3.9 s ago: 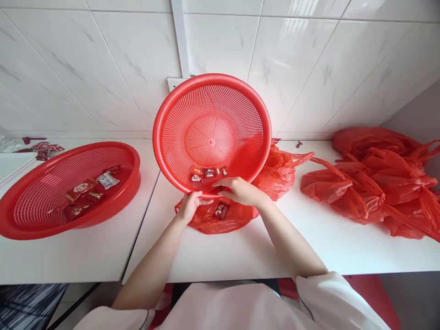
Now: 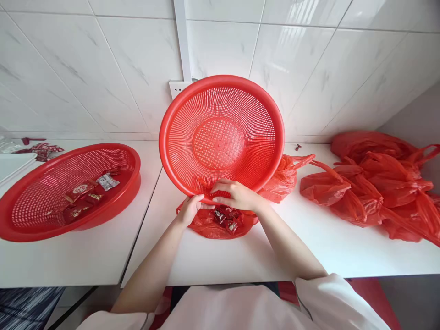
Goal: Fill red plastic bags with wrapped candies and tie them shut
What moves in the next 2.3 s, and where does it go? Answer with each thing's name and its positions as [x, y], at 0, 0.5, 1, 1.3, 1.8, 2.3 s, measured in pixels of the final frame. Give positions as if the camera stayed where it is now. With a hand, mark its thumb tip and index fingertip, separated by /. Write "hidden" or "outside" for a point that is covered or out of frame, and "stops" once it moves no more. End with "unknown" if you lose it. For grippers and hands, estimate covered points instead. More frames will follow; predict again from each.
red plastic colander basket: [221, 139] [231, 144] [208, 137] [204, 135] [192, 112] [253, 72]
small orange wrapped candy: [206, 186] [211, 186] [216, 200] [225, 205] stops
left hand: [205, 194]/[211, 191] [209, 197]/[214, 196] [199, 190]/[206, 188] [196, 189]/[201, 184] [177, 186]/[185, 176] unknown
right hand: [217, 199]/[213, 196] [213, 202]/[207, 183] [219, 203]/[213, 204] [222, 189]/[219, 193] [238, 175]/[243, 163] [274, 154]/[289, 144]

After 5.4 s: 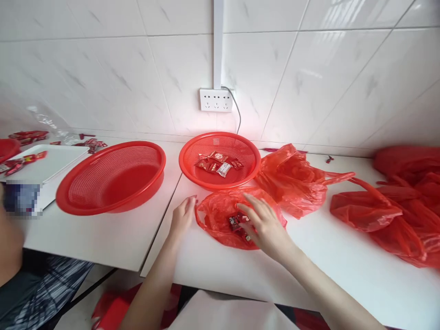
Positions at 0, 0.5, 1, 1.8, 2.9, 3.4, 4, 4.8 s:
red plastic bag: [237, 218] [253, 219] [280, 224] [265, 215] [240, 207] [251, 204] [259, 201] [258, 200]
left hand: [195, 200]/[198, 197] [194, 197]/[196, 192] [225, 194]/[210, 163] [255, 197]/[260, 173] [248, 178]/[262, 186] [232, 180]/[253, 174] [236, 175]/[245, 172] [215, 157]/[221, 164]
right hand: [245, 223]/[240, 207] [320, 204]/[317, 207] [321, 178]/[325, 155] [301, 188]/[291, 184] [278, 206]/[274, 216] [253, 183]/[244, 170] [272, 166]/[269, 169] [324, 146]/[317, 180]

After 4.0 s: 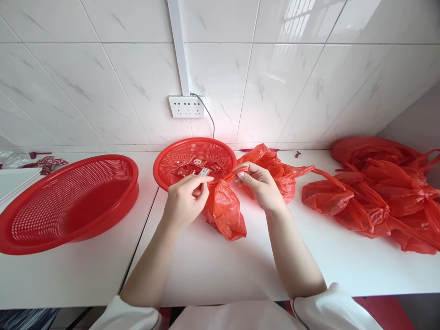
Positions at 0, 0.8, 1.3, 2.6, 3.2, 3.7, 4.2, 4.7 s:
red plastic bag: [225, 211] [222, 211] [243, 214] [382, 193] [364, 202] stops
red plastic bag: hidden hidden hidden hidden [267, 172] [298, 142] [233, 186] [219, 210]
left hand: [206, 186]/[215, 181] [181, 171]/[190, 177] [188, 195]/[197, 194] [192, 182]/[193, 180] [196, 190]/[200, 190] [202, 190]/[205, 192] [216, 183]/[217, 176] [193, 190]/[195, 193]
right hand: [238, 173]/[237, 176] [280, 150]/[280, 181] [305, 152]/[304, 180] [361, 195]/[366, 183] [275, 171]/[274, 164] [306, 150]/[310, 158] [262, 184]/[280, 184] [283, 188]/[279, 191]

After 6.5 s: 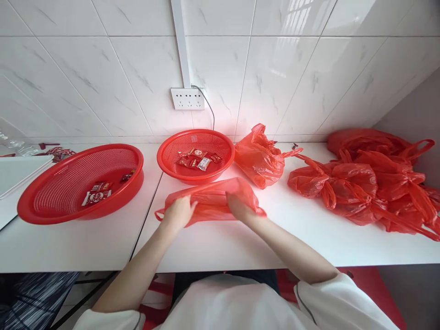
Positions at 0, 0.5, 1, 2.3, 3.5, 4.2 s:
red plastic colander basket: [196, 157] [196, 157] [196, 157] [213, 144] [208, 139] [230, 142]
red plastic bag: [212, 202] [212, 209] [216, 212] [222, 213] stops
large red and gold candy packet: hidden hidden [197, 154] [215, 173] [225, 204] hidden
left hand: [195, 204]/[190, 203] [199, 224]/[209, 199] [200, 214]/[206, 199] [206, 189]/[212, 186] [202, 185]/[208, 180] [211, 193]/[213, 192]

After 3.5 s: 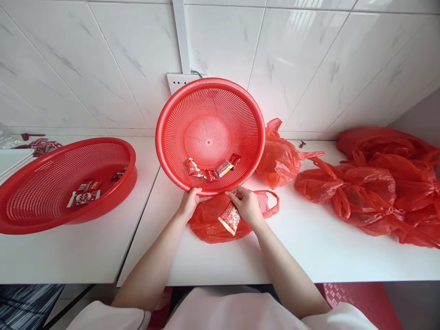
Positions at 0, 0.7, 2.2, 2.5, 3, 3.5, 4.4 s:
red plastic colander basket: [210, 138] [237, 142] [217, 131] [230, 139] [215, 134] [230, 139] [203, 132]
large red and gold candy packet: [230, 218] hidden [225, 205] stops
red and white patterned candy: [192, 167] [192, 167] [192, 167] [218, 199] [221, 202] hidden hidden
red candy packet: hidden hidden hidden [221, 179] [228, 186] [231, 197] [237, 219]
left hand: [202, 189]/[208, 183] [211, 198]/[214, 197] [208, 191]/[210, 184] [210, 194]/[214, 189] [206, 190]/[208, 180] [211, 195]/[214, 191] [200, 187]/[203, 180]
right hand: [227, 192]/[231, 199] [210, 198]/[210, 177] [225, 193]/[226, 177] [219, 203]/[214, 191] [231, 190]/[222, 189] [219, 201]/[220, 180] [235, 187]/[230, 185]

